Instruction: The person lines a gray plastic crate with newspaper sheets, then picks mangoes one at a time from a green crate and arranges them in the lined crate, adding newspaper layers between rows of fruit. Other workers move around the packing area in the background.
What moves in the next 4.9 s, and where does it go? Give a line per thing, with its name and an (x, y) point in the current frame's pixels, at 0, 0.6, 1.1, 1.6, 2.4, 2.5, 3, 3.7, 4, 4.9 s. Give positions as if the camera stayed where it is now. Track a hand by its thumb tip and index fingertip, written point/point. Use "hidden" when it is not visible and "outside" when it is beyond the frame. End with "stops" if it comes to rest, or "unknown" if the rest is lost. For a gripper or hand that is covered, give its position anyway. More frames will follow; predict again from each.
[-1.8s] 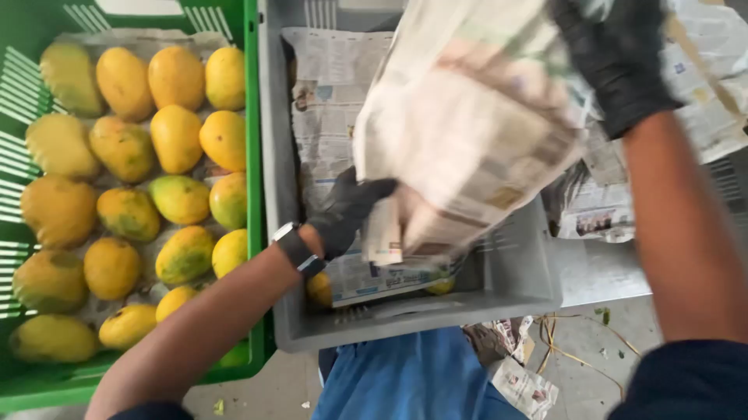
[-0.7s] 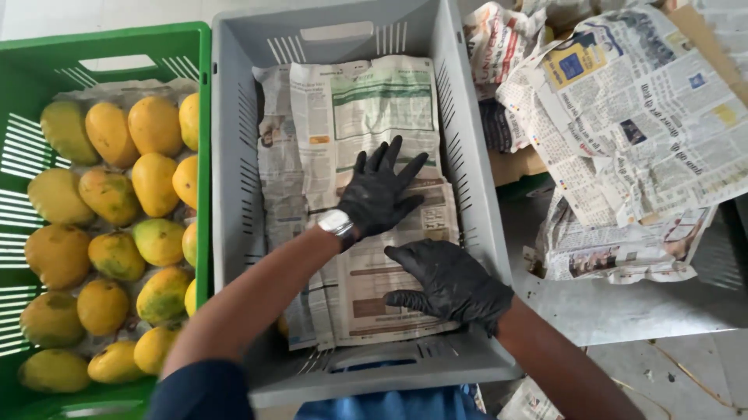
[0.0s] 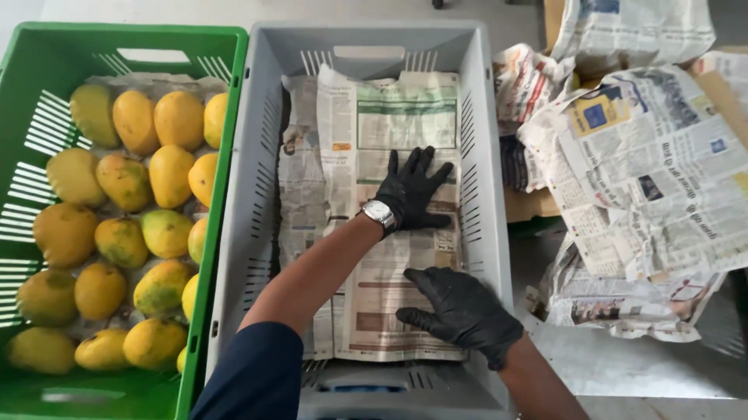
newspaper sheet with green and brown panels: (395, 216) (389, 213) (397, 205) (399, 206) (399, 210) (397, 210) (387, 201) stops
gray newspaper sheet with portrait photo: (302, 204) (295, 226) (305, 238) (298, 233) (295, 226) (296, 225) (292, 183) stops
newspaper sheet with yellow and blue ad: (649, 169) (649, 169) (649, 169) (649, 169) (649, 169) (649, 169) (649, 169) (664, 187) (730, 233) outside
newspaper-lined cardboard box of mangoes: (573, 169) (573, 169) (573, 169) (573, 169) (573, 169) (573, 169) (573, 169) (573, 169) (573, 169) (627, 161)
left hand: (450, 222)/(449, 163) (315, 213)/(307, 188) (300, 285)/(282, 229) (289, 269)/(281, 255) (318, 224)/(306, 198) (316, 221)/(305, 183) (359, 253)/(359, 200) (363, 276)/(367, 222) (365, 298)/(378, 242) (356, 308)/(373, 249)
right hand: (403, 314)/(410, 272) (400, 321)/(400, 276) (401, 330)/(398, 282) (400, 338)/(395, 290) (401, 327)/(405, 285) (402, 325)/(407, 285) (401, 303)/(405, 274) (639, 259)/(661, 231) (631, 280)/(658, 279) (747, 359)/outside

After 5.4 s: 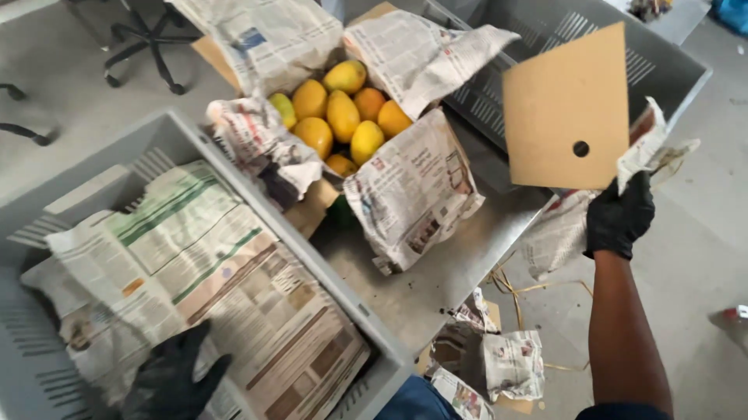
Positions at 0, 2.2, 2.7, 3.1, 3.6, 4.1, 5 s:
newspaper sheet with yellow and blue ad: (614, 187) (611, 60) (604, 105) (560, 102) stops
newspaper-lined cardboard box of mangoes: (339, 128) (339, 126) (339, 126) (339, 126) (341, 127) (341, 127) (382, 166)
left hand: (225, 360)/(207, 321) (168, 367)/(151, 337) (172, 379)/(152, 349) (188, 377)/(166, 352) (187, 378)/(162, 351) (191, 375)/(166, 349) (187, 378)/(160, 350)
right hand: (615, 178)/(639, 173) (662, 82)/(675, 51) (577, 145)/(583, 117) (557, 150)/(579, 93) (387, 205)/(363, 166) (373, 212)/(356, 173) (415, 255)/(406, 222)

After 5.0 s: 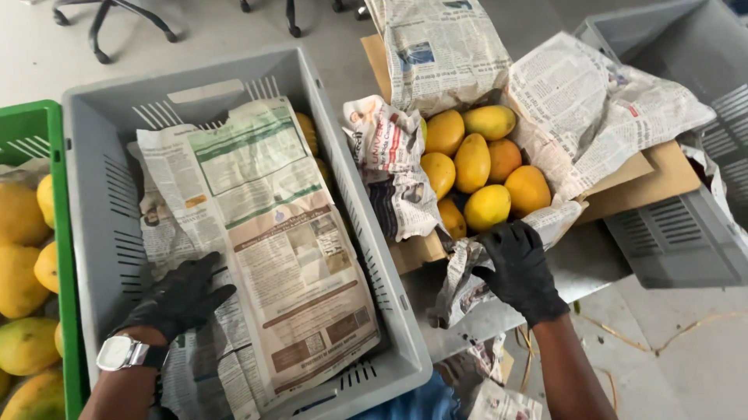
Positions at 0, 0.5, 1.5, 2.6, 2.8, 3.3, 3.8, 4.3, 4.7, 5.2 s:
newspaper-lined cardboard box of mangoes: (477, 173) (500, 214) (463, 215) stops
crumpled newspaper with red lettering: (392, 163) (392, 163) (408, 204) (409, 230) (396, 221) (405, 232) (398, 245) (408, 263) stops
large yellow mango: (436, 174) (436, 174) (436, 174) (436, 174) (436, 174) (436, 174) (436, 174) (436, 174) (428, 254) (425, 256)
right hand: (475, 272)/(481, 236) (507, 333)/(509, 293) (405, 248)/(384, 209) (383, 262)/(371, 255) (388, 291)/(379, 241) (409, 269)/(435, 238) (390, 286)/(412, 262) (404, 312)/(419, 258) (429, 274)/(423, 216) (425, 279)/(407, 232)

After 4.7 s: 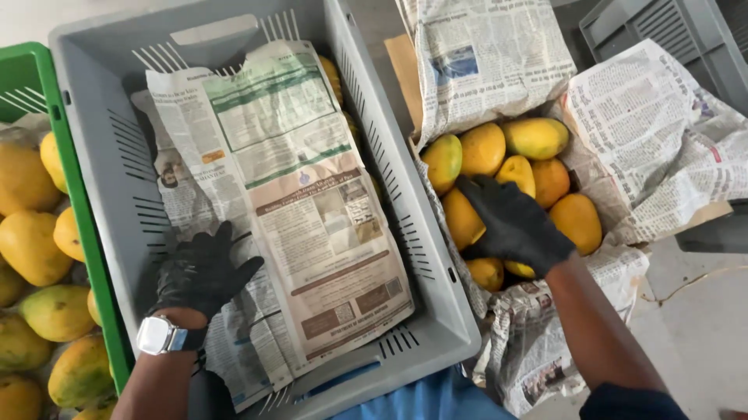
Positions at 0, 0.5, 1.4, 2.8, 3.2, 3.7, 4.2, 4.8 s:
large yellow mango: (464, 217) (460, 227) (490, 227) (186, 322) (149, 346) (157, 338) (157, 336) (141, 343)
left hand: (257, 264)/(226, 225) (264, 265)/(238, 227) (272, 259)/(243, 219) (180, 274)/(221, 241) (164, 259)/(212, 245) (170, 259)/(217, 249) (166, 261)/(220, 245) (161, 261)/(222, 248)
right hand: (468, 240)/(464, 177) (465, 246)/(447, 196) (495, 257)/(492, 185) (246, 259)/(230, 229) (235, 368)/(175, 273) (236, 352)/(183, 271) (229, 316)/(191, 267) (235, 341)/(219, 340)

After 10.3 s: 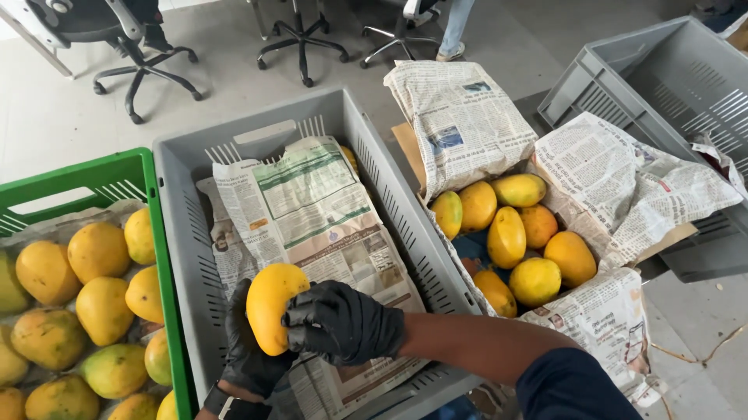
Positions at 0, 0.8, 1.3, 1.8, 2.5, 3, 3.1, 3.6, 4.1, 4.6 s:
large yellow mango: (276, 307) (276, 308) (277, 307) (274, 304) (276, 307) (279, 308) (280, 306) (287, 295) (308, 279) (305, 291)
left hand: (244, 284)/(287, 278) (242, 286)/(282, 281) (250, 278)/(292, 273) (237, 284)/(281, 271) (240, 285)/(283, 273) (241, 283)/(284, 273) (243, 284)/(281, 273) (241, 294)/(273, 276) (287, 294)/(277, 265) (277, 288)/(275, 269)
right hand: (304, 343)/(287, 334) (309, 343)/(290, 339) (302, 349)/(292, 335) (296, 335)/(293, 292) (298, 323)/(294, 270) (298, 319)/(295, 261) (299, 340)/(295, 263) (294, 344)/(281, 263) (332, 259)/(303, 263) (307, 282)/(299, 265)

